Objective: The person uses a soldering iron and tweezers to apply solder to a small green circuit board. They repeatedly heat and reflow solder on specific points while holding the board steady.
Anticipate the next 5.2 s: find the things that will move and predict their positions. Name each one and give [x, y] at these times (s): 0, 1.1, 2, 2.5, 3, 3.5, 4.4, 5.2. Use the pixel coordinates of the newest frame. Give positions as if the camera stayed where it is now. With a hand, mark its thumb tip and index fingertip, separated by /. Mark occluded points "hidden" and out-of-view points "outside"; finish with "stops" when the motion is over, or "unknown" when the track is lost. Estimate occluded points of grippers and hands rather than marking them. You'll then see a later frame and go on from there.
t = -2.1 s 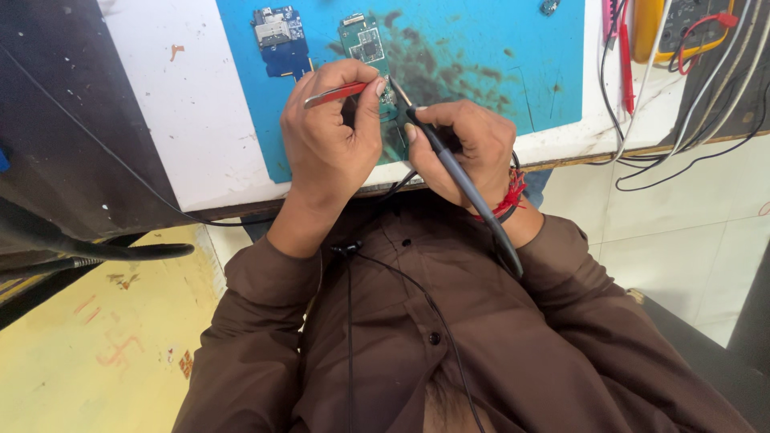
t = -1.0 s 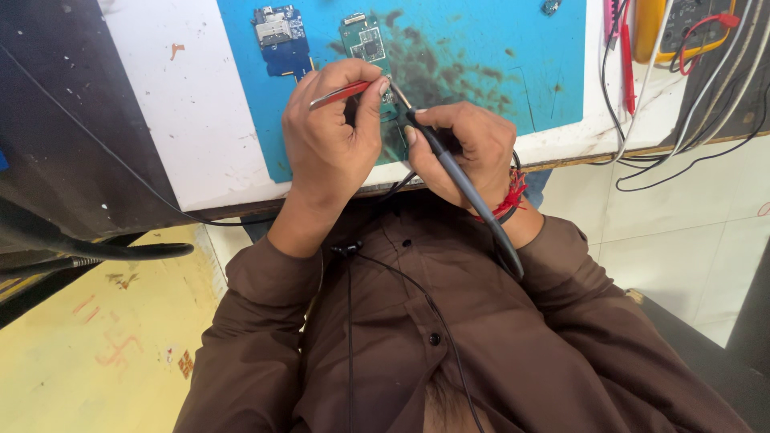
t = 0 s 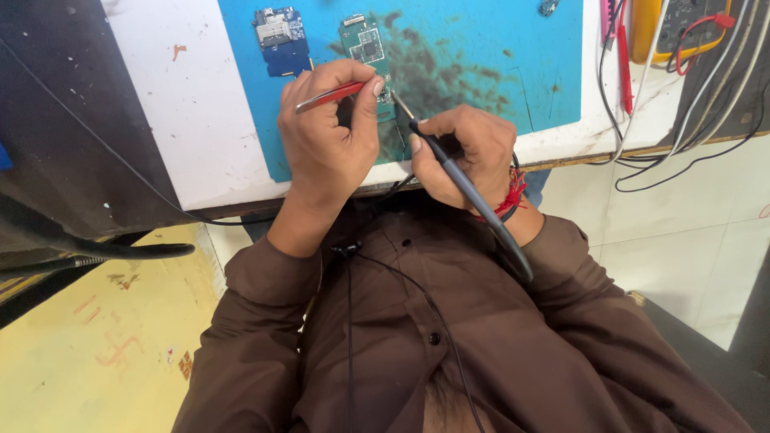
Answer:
grey soldering iron: [456, 173] [456, 172] [456, 173] [456, 173] [457, 172] [459, 181] [471, 164] [442, 168]
red tweezers: [338, 94] [336, 94] [336, 94] [337, 95] [336, 95] [333, 94] [301, 115] [264, 57]
green circuit board: [371, 65] [371, 66] [370, 67] [371, 67] [371, 67] [371, 67] [373, 69] [388, 67]
left hand: [379, 81]/[371, 80] [381, 82]/[369, 82] [382, 82]/[371, 82] [381, 82]/[372, 84] [381, 83]/[370, 83] [380, 82]/[369, 85] [350, 100]/[337, 89] [286, 51]/[284, 31]
right hand: [417, 137]/[429, 126] [416, 139]/[428, 131] [417, 140]/[429, 130] [418, 140]/[431, 133] [420, 139]/[432, 132] [421, 145]/[433, 140] [435, 122]/[448, 106] [399, 138]/[402, 105]

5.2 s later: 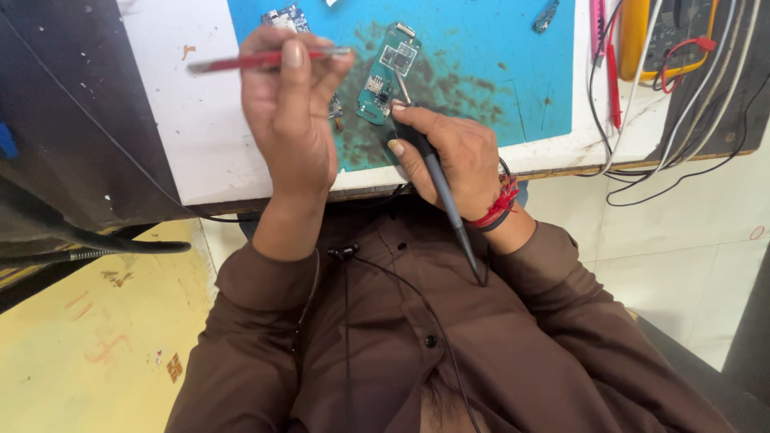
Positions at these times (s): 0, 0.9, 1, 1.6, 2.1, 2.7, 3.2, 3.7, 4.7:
grey soldering iron: [437, 172] [410, 131] [427, 129] [453, 169] stops
red tweezers: [271, 59] [299, 114] [304, 114] [334, 115] stops
left hand: [292, 54]/[290, 36] [345, 101]/[332, 94] [350, 101]/[338, 92] [369, 106]/[358, 99] stops
right hand: [396, 142]/[400, 110] [383, 82]/[391, 63] [394, 83]/[409, 53] [412, 137]/[430, 129] stops

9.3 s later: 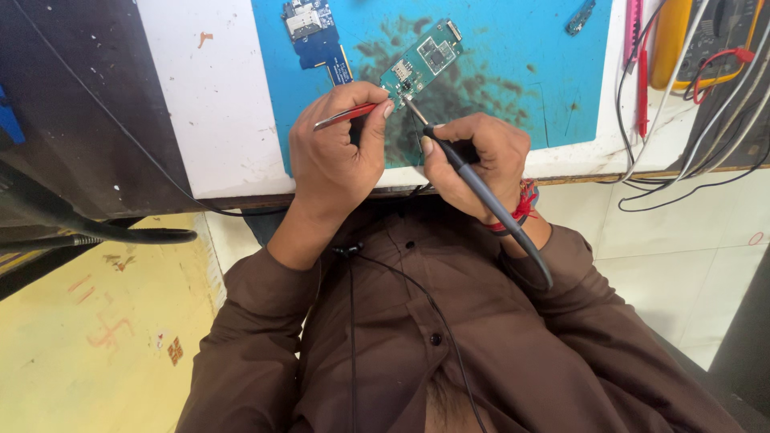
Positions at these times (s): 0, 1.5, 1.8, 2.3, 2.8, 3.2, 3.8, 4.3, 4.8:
grey soldering iron: [470, 177] [464, 180] [466, 180] [468, 181] [469, 179] [469, 183] [471, 183] [495, 167] [493, 164]
right hand: [427, 140]/[442, 135] [427, 144]/[436, 137] [427, 144]/[440, 137] [425, 143]/[440, 137] [428, 142]/[442, 137] [428, 144]/[442, 139] [432, 144]/[447, 139] [448, 127]/[462, 122] [446, 124]/[460, 117]

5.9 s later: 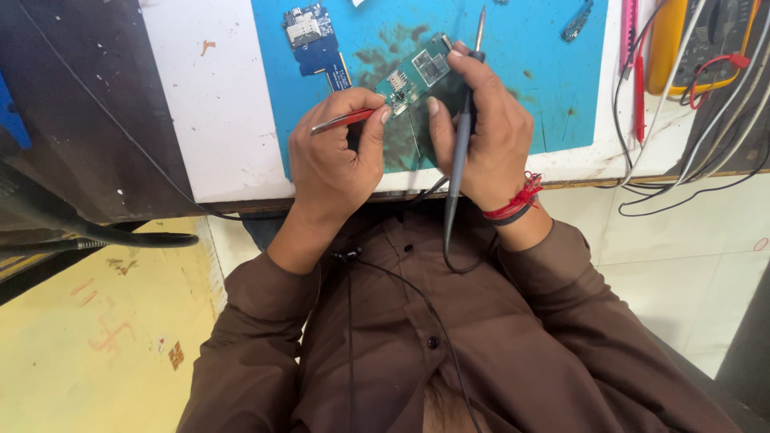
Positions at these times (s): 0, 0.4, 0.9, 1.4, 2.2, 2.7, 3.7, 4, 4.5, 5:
grey soldering iron: [463, 126] [462, 126] [482, 153] [475, 171] stops
red tweezers: [351, 118] [338, 116] [348, 98] [348, 98] [350, 97] [349, 98] [350, 101] [349, 102] [345, 90] [341, 69]
green circuit board: [416, 76] [410, 83] [408, 82] [409, 82] [409, 82] [408, 82] [406, 90] stops
left hand: [385, 108]/[376, 103] [377, 101]/[370, 100] [390, 91]/[381, 84] [386, 92]/[379, 90] [387, 91]/[382, 90] [387, 93]/[381, 93] [386, 97]/[380, 97] [387, 97]/[379, 95] [387, 92]/[377, 93] [385, 87]/[376, 82]
right hand: [435, 99]/[458, 55] [428, 102]/[456, 59] [446, 114]/[461, 99] [425, 137]/[445, 131] stops

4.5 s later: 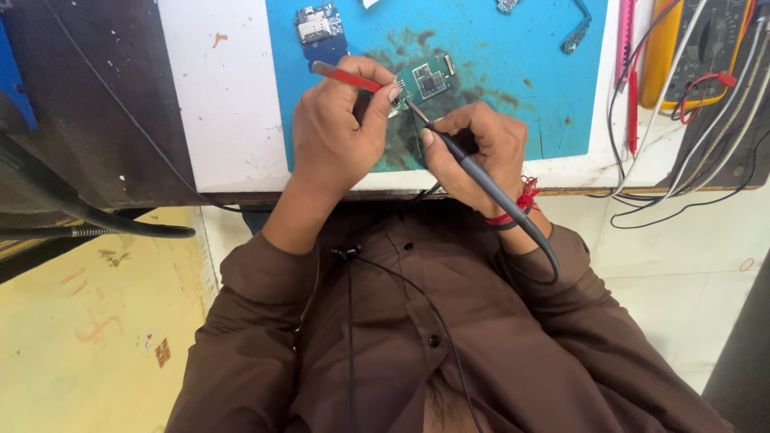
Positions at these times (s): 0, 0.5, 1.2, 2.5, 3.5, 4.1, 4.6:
red tweezers: [355, 81] [351, 61] stops
left hand: [395, 85]/[385, 85] [393, 81]/[384, 76] stops

